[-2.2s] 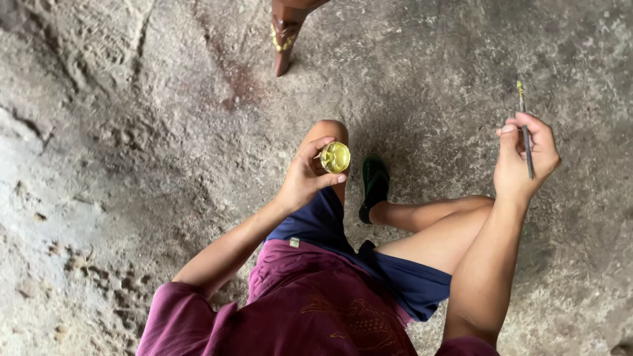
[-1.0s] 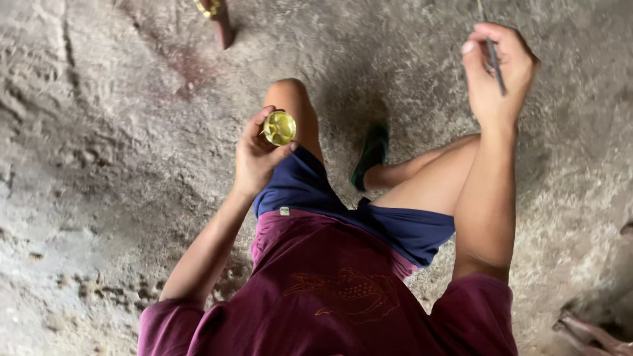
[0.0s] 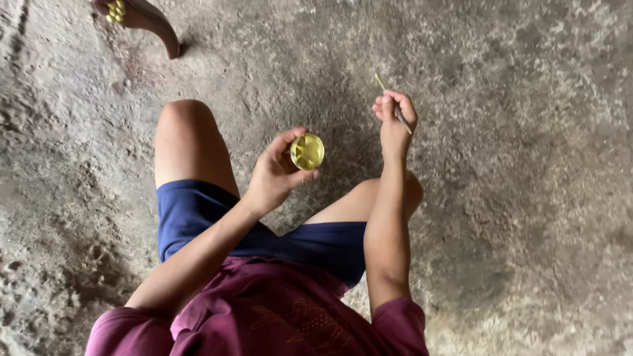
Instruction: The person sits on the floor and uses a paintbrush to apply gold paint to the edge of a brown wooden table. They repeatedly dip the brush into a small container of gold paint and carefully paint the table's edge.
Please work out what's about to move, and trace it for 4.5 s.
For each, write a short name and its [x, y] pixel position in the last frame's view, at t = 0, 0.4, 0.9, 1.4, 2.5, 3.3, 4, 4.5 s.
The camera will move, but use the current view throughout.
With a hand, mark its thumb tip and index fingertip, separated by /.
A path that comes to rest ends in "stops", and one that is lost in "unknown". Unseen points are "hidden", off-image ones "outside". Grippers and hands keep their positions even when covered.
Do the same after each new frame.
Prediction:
small gold paint container: [307, 151] [316, 135] [319, 125] [355, 121] [325, 52] [304, 86] [303, 111] [307, 82]
thin gray paintbrush: [395, 104] [389, 109] [400, 116] [431, 140] [490, 11] outside outside outside
left hand: [314, 174]/[304, 131] [324, 157]/[315, 113] [328, 149]/[319, 103] [357, 146]/[361, 100] [335, 72]/[325, 35] [323, 92]/[293, 74] [323, 115]/[291, 98] [325, 89]/[298, 67]
right hand: [385, 98]/[383, 94] [386, 99]/[382, 95] [397, 95]/[392, 91] [431, 122]/[428, 116] outside outside outside outside

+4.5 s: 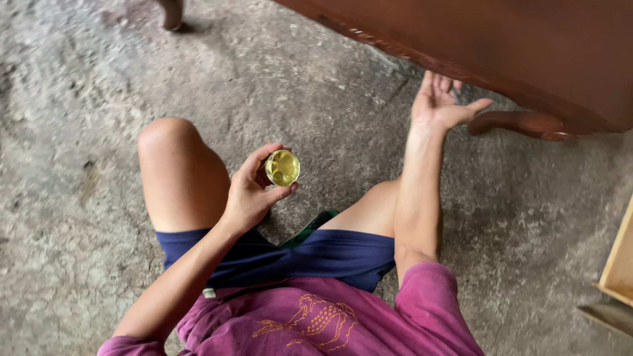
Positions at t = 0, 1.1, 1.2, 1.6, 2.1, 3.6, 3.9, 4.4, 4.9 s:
small gold paint container: [282, 168] [306, 97] [306, 91] [294, 80] [305, 90] stops
thin gray paintbrush: [455, 94] [411, 130] [413, 128] [413, 139] [397, 132] [343, 112] [340, 114] [340, 114] [377, 104]
left hand: [294, 188]/[282, 147] [301, 117]/[317, 78] [301, 113]/[314, 71] [292, 106]/[304, 62] [298, 113]/[315, 72] [306, 107]/[313, 66] stops
right hand: [492, 104]/[458, 85] [425, 130]/[411, 111] [424, 127]/[408, 112] [423, 138]/[413, 133] [399, 140]/[404, 129] [330, 100]/[339, 98] [327, 102]/[336, 101] [326, 101]/[334, 101] [375, 98]/[377, 106]

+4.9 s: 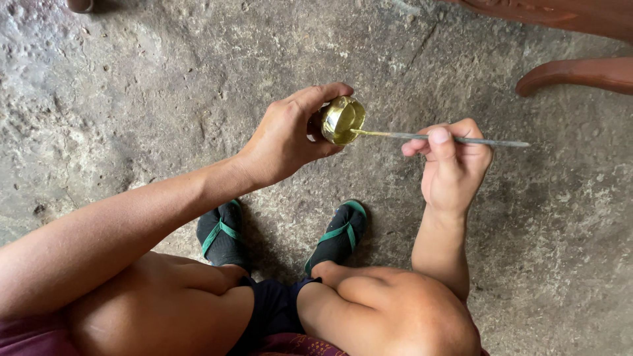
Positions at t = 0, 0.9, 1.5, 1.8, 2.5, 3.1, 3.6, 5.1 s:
small gold paint container: [340, 120] [334, 108] [334, 114] [334, 115] [333, 117] stops
thin gray paintbrush: [440, 137] [478, 117] [456, 79] [456, 78] [448, 76] [453, 75] [462, 77] [459, 76]
left hand: [340, 146]/[347, 90] [344, 139]/[340, 76] [340, 144]/[339, 81] [340, 144]/[339, 84] [339, 146]/[339, 88] stops
right hand: [439, 131]/[437, 139] [474, 120]/[493, 110] [444, 72]/[458, 65] [442, 67]/[456, 59] [435, 61]/[448, 55] [438, 59]/[452, 53] [448, 61]/[462, 56] [448, 64]/[462, 57]

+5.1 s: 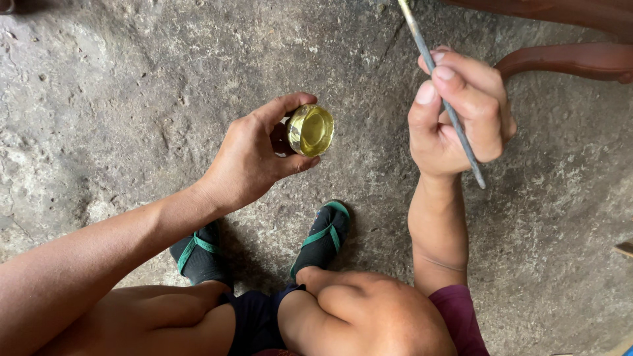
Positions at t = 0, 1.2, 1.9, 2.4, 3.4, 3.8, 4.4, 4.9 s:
thin gray paintbrush: [441, 91] [424, 85] [428, 84] [429, 84] [429, 85] [433, 82] [433, 86] [430, 92]
right hand: [429, 78]/[443, 70] [414, 79]/[431, 75] [418, 80]/[435, 77] [418, 83]/[436, 77] [419, 86]/[435, 80] [422, 84]/[441, 79] [424, 87]/[442, 82] [430, 102]/[444, 97]

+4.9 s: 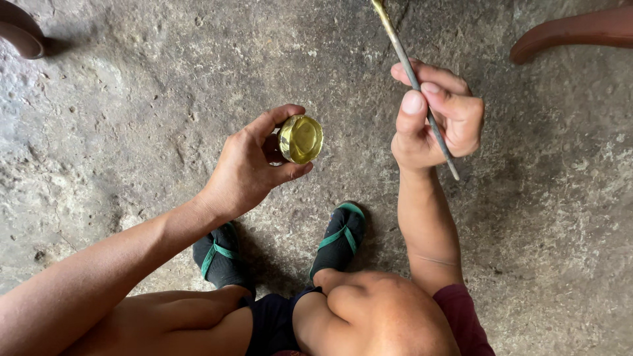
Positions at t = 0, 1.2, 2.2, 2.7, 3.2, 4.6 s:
small gold paint container: [298, 139] [297, 139] [293, 129] [291, 130] [285, 124] [291, 128]
thin gray paintbrush: [416, 87] [431, 88] [375, 181] [400, 143] [422, 134] [429, 92]
left hand: [308, 167]/[302, 110] [309, 167]/[302, 109] [300, 153]/[290, 96] [303, 161]/[289, 96] [300, 154]/[284, 88] [302, 156]/[289, 96]
right hand: [416, 98]/[433, 91] [424, 77]/[438, 80] [346, 161]/[358, 159] [384, 138]/[390, 141] [417, 135]/[426, 127] [414, 71]/[430, 68]

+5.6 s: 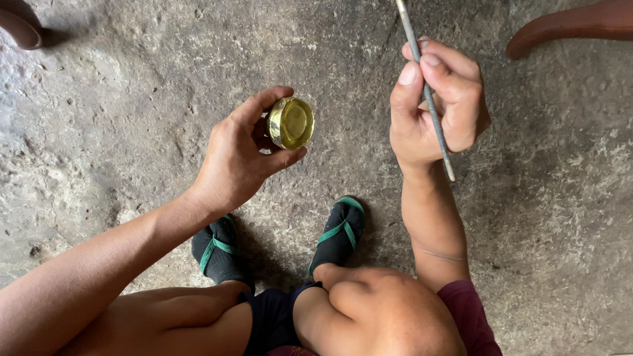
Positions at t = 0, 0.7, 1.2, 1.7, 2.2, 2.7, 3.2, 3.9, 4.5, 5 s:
thin gray paintbrush: [425, 87] [415, 83] [416, 165] [369, 192] [375, 182] [413, 130] [455, 110] [423, 86] stops
right hand: [415, 63]/[430, 57] [402, 63]/[417, 60] [396, 158]/[409, 147] [337, 169]/[349, 164] [340, 163]/[351, 159] [407, 127]/[409, 127] [455, 118]/[463, 103] [401, 53]/[417, 53] [398, 51]/[413, 51] [396, 49]/[414, 50]

